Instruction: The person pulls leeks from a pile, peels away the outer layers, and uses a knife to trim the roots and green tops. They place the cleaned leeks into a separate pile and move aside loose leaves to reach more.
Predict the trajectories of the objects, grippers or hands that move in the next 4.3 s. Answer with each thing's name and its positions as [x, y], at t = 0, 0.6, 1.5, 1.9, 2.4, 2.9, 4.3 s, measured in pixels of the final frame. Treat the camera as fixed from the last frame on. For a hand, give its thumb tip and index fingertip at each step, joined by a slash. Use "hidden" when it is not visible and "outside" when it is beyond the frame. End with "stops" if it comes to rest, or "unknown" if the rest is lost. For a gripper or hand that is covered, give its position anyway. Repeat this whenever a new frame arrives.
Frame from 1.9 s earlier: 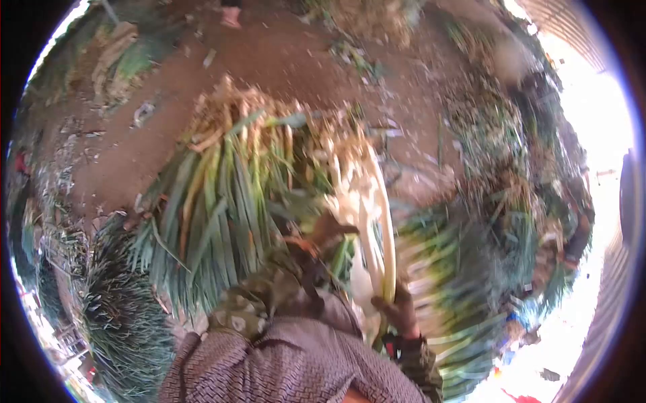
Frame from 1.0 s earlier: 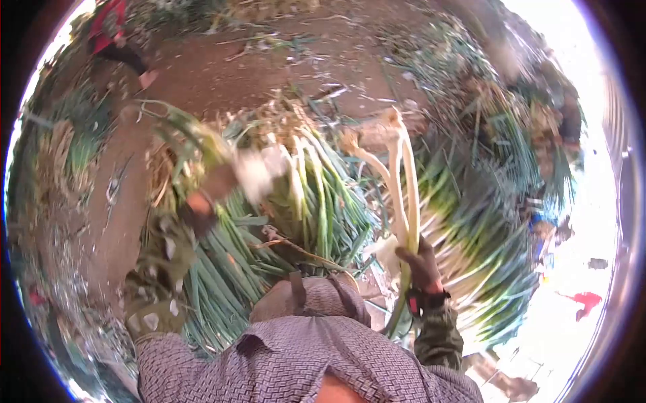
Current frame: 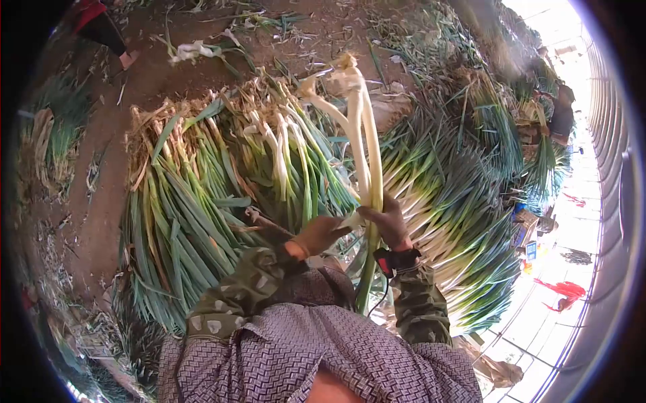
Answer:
bunch of white-stemmed leeks: [371, 186] [320, 202] [236, 185] [166, 165] [219, 186] [255, 192] [359, 166]
left hand: [348, 234]/[348, 226] [258, 172]/[266, 125] [252, 210]/[261, 216] [176, 190]/[185, 184] [243, 211]/[248, 212] [278, 222]/[286, 219] [319, 135]/[340, 138]
right hand: [364, 208]/[364, 195] [335, 219]/[330, 195] [254, 229]/[254, 222] [273, 166]/[261, 157] [275, 209]/[269, 200] [282, 244]/[282, 235] [403, 214]/[404, 201]

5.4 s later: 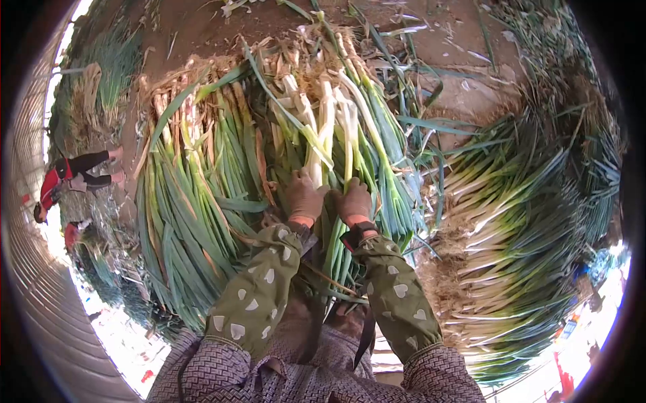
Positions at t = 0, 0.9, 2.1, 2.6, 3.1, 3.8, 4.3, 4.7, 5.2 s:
bunch of white-stemmed leeks: [333, 161] [318, 155] [327, 130] [306, 155] [247, 174] [283, 178] [264, 183] [265, 186] [265, 180]
left hand: [324, 184]/[310, 173] [282, 159]/[279, 155] [234, 148]/[233, 144] [291, 182]/[285, 167] [242, 187]/[247, 174] [278, 189]/[277, 171] [258, 193]/[259, 180] [254, 196]/[257, 182] [243, 192]/[250, 177]
right hand: [333, 188]/[351, 187] [300, 168]/[303, 162] [291, 143]/[300, 137] [287, 148]/[300, 158] [370, 142]/[383, 140] [350, 150]/[362, 145] [342, 137]/[355, 138] [320, 145]/[338, 142] [330, 121]/[348, 108]

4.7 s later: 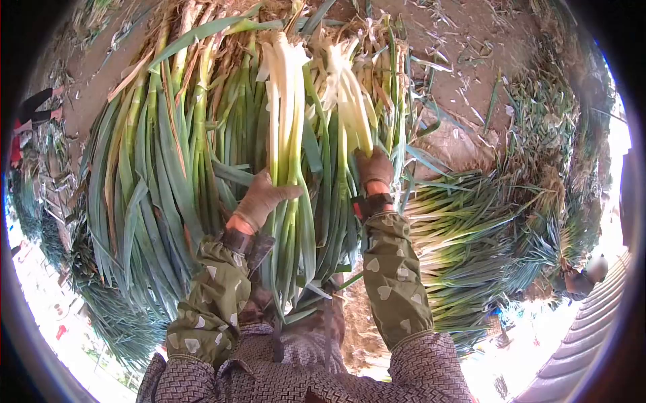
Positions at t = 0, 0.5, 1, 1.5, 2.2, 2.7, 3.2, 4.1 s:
bunch of white-stemmed leeks: [285, 169] [290, 166] [339, 169] [453, 246] [424, 400] [382, 378] [423, 348] [352, 365]
clump of leek skins and leaves: hidden hidden hidden [329, 105] [351, 350] [292, 305] [348, 281] hidden
left hand: [302, 189]/[297, 169] [307, 187]/[308, 166] [347, 200]/[347, 174] [444, 327]/[449, 292] [367, 375]/[441, 287] [344, 240]/[358, 181] [368, 337]/[420, 288] [334, 339]/[348, 303]
right hand: [356, 150]/[369, 152] [387, 136]/[404, 132] [350, 155]/[366, 161] [413, 319]/[431, 228] outside/[401, 401] outside/[381, 383] [394, 367]/[422, 356] [347, 380]/[373, 371]

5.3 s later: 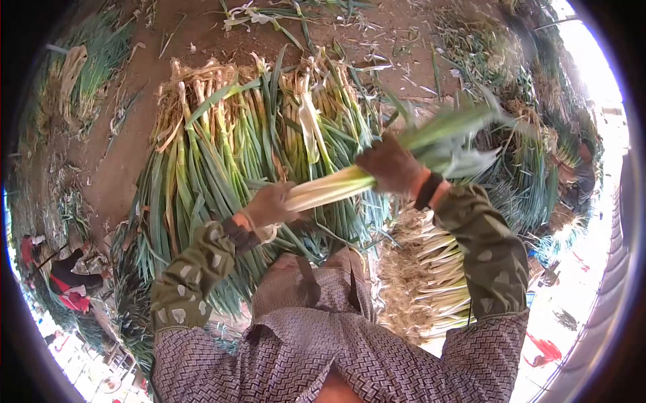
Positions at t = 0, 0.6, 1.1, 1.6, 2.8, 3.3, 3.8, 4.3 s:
bunch of white-stemmed leeks: [353, 179] [309, 168] [353, 172] [467, 178] hidden hidden hidden hidden
single long leek: [325, 156] hidden hidden hidden [317, 152] [321, 166] [315, 173] [422, 186]
left hand: [299, 216]/[303, 193] [313, 215]/[312, 207] [329, 227]/[334, 211] [481, 174]/[472, 162] [328, 157]/[324, 162] [324, 132]/[320, 130] [281, 61]/[279, 62] [318, 147]/[317, 134]
right hand: [373, 182]/[366, 165] [301, 220]/[302, 215] [347, 228]/[353, 219] [451, 225]/[463, 216] [327, 171]/[333, 163] [333, 188]/[337, 174] [330, 194]/[337, 190] [410, 193]/[410, 202]

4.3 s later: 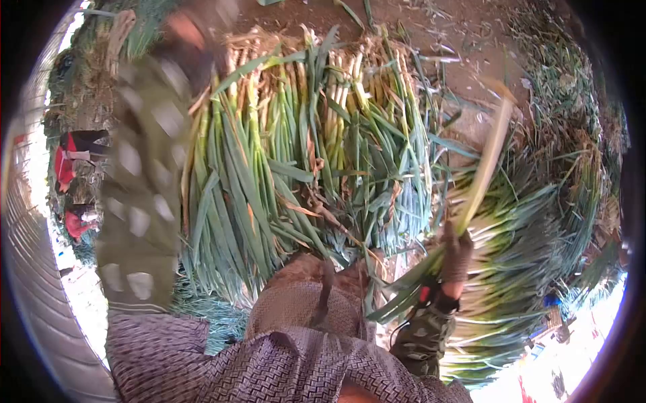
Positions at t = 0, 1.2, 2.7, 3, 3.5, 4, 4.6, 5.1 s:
single long leek: [467, 214] [359, 156] hidden hidden hidden hidden hidden hidden
knife with wooden handle: [331, 219] hidden [346, 238] [355, 259] [384, 219] [385, 210] [330, 214] [307, 202]
left hand: [343, 142]/[345, 126] [334, 232]/[328, 236] [343, 231]/[345, 226] [353, 254]/[356, 249] [349, 174]/[339, 141] [336, 240]/[334, 222] [326, 211]/[335, 206] [275, 203]/[270, 192]
right hand: [449, 223]/[446, 232] [421, 140]/[440, 117] [388, 249]/[402, 230] [352, 264]/[364, 235] [383, 257]/[381, 246] [383, 250]/[385, 230] [340, 248]/[343, 231] [305, 240]/[310, 219]

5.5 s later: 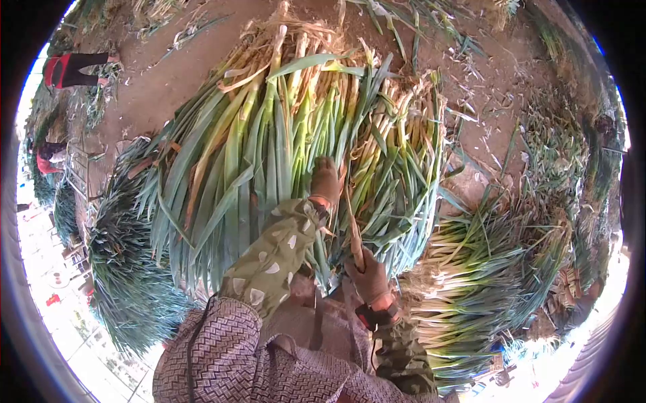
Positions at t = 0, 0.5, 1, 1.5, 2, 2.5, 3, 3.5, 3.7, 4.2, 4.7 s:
knife with wooden handle: [354, 230] [369, 232] [372, 234] [369, 238] [429, 238] [415, 251] [401, 240] [411, 217] [418, 204] [426, 173] [419, 176]
unpeeled leafy leek: [353, 123] [353, 123] [353, 123] [350, 135] [429, 181] [424, 212] [417, 200] [418, 196] [419, 195] [416, 198] [414, 199]
bunch of unpeeled leeks: [325, 131] [325, 131] [325, 131] [318, 143] [382, 170] [353, 189] [349, 178] stops
left hand: [332, 174]/[328, 157] [304, 241]/[300, 243] [321, 228]/[300, 211] [314, 209]/[294, 203] [389, 275]/[378, 264] [344, 272]/[328, 257] [392, 229]/[390, 217] [389, 229]/[390, 210] [391, 229]/[389, 208] [388, 231]/[383, 211] [393, 229]/[390, 215]
right hand: [350, 265]/[357, 248] [369, 261]/[372, 247] [371, 262]/[374, 249] [371, 264]/[373, 252] [418, 268]/[422, 266] [402, 275]/[411, 267] [396, 262]/[402, 256] [407, 237]/[412, 231] [413, 224]/[418, 219] [422, 191]/[425, 187] [413, 195]/[417, 195]

